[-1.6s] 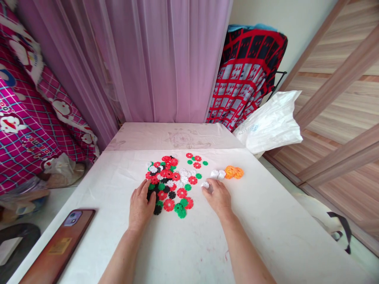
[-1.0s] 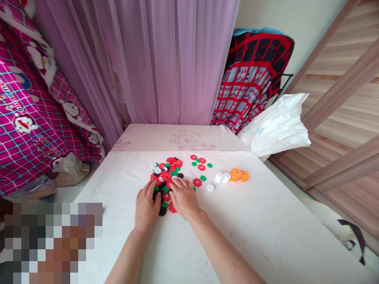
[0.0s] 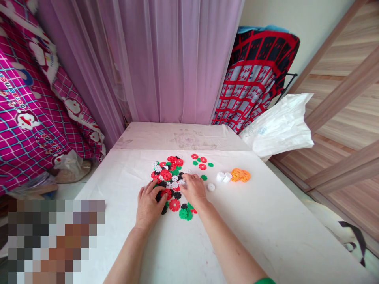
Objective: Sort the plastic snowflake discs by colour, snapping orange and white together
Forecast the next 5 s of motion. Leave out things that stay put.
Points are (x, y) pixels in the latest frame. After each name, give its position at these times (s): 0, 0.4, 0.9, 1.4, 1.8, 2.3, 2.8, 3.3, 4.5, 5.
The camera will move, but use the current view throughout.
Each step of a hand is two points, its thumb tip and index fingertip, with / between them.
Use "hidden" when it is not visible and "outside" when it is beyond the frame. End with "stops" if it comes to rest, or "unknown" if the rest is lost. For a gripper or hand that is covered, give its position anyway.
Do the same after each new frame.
white snowflake disc: (184, 182) (215, 184) (212, 185) (211, 187) (212, 186) hidden hidden hidden hidden hidden
white snowflake disc: hidden hidden hidden hidden (186, 185) (206, 189) (213, 185) stops
left hand: (164, 193)/(165, 190) (163, 192)/(165, 190) (163, 192)/(165, 190) (163, 192)/(165, 190) (164, 193)/(164, 191) (164, 192)/(165, 190) (164, 192)/(164, 190) (164, 192)/(164, 191) (156, 187)/(155, 178) (159, 189)/(160, 182)
right hand: (182, 184)/(181, 178) (211, 185)/(212, 183) (213, 187)/(212, 185) (216, 185)/(211, 182) (187, 188)/(182, 184) (202, 187)/(201, 183) (213, 187)/(213, 184) (209, 186)/(205, 184) (173, 180)/(169, 175) (178, 162)/(178, 163)

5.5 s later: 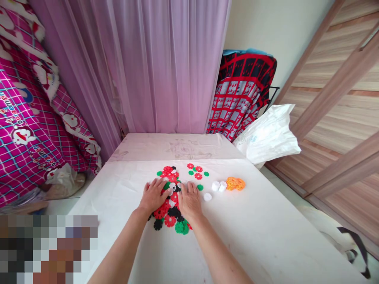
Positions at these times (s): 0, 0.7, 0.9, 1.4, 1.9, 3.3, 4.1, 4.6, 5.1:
white snowflake disc: hidden hidden hidden (177, 204) (207, 194) stops
left hand: (168, 189)/(167, 182) (165, 214)/(164, 198) (161, 214)/(158, 201) (154, 208)/(154, 197) stops
right hand: (180, 192)/(180, 184) (179, 211)/(174, 203) (182, 211)/(178, 214) (175, 208)/(174, 203) (210, 195)/(208, 194) (212, 196)/(210, 194) (218, 200)/(213, 201) (214, 202)/(203, 189) (211, 199)/(205, 195)

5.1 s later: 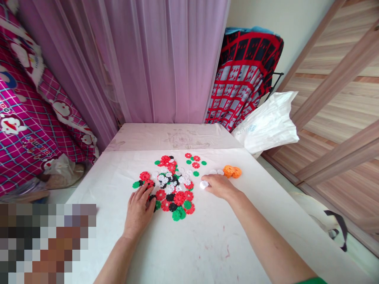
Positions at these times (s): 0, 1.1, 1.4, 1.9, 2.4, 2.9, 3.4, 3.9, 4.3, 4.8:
white snowflake disc: hidden hidden hidden (187, 182) (199, 173) (206, 182) stops
right hand: (208, 186)/(202, 183) (203, 185)/(201, 184) (202, 186)/(201, 184) (186, 186)/(189, 184) (198, 177)/(198, 172) (206, 184)/(206, 181) (210, 186)/(209, 182) (213, 190)/(209, 193) (213, 191)/(209, 190) (202, 186)/(209, 175)

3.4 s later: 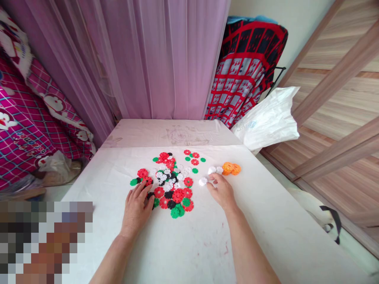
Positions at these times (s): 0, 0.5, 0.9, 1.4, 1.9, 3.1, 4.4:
right hand: (209, 183)/(208, 179) (212, 187)/(207, 190) (212, 188)/(207, 187) (201, 183)/(208, 172) (202, 184)/(207, 173) (185, 190)/(181, 184) (181, 192)/(180, 184)

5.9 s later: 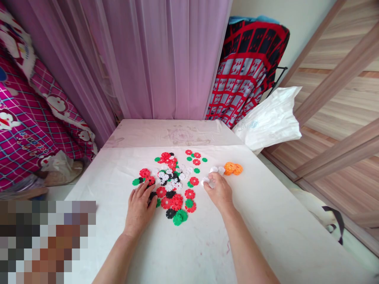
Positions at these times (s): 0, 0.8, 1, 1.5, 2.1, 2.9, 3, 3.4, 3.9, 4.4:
white snowflake disc: hidden (178, 184) (180, 185) (207, 180) (206, 180) (206, 180) (206, 180) (206, 180) hidden hidden
white snowflake disc: hidden hidden hidden hidden hidden hidden (183, 177) (182, 179) (215, 181) (215, 180)
right hand: (206, 182)/(208, 177) (179, 187)/(178, 182) (181, 188)/(180, 183) (207, 180)/(207, 174) (199, 191)/(197, 184) (189, 183)/(186, 179) (184, 180)/(182, 175) (184, 182)/(181, 177) (213, 179)/(210, 179) (217, 184)/(218, 180)

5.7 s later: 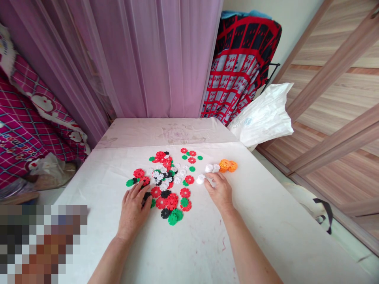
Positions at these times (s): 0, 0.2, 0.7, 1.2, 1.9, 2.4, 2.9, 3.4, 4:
white snowflake disc: hidden hidden (177, 181) (177, 184) (202, 177) (202, 178) (202, 179) (202, 179) hidden
white snowflake disc: hidden hidden hidden hidden hidden hidden (165, 186) (163, 186) (205, 176)
right hand: (207, 179)/(206, 177) (195, 184)/(190, 182) (177, 184)/(178, 183) (177, 187)/(180, 183) (203, 179)/(203, 176) (203, 179)/(204, 174) (170, 190)/(166, 184) (165, 189)/(165, 185) (206, 177)/(205, 174)

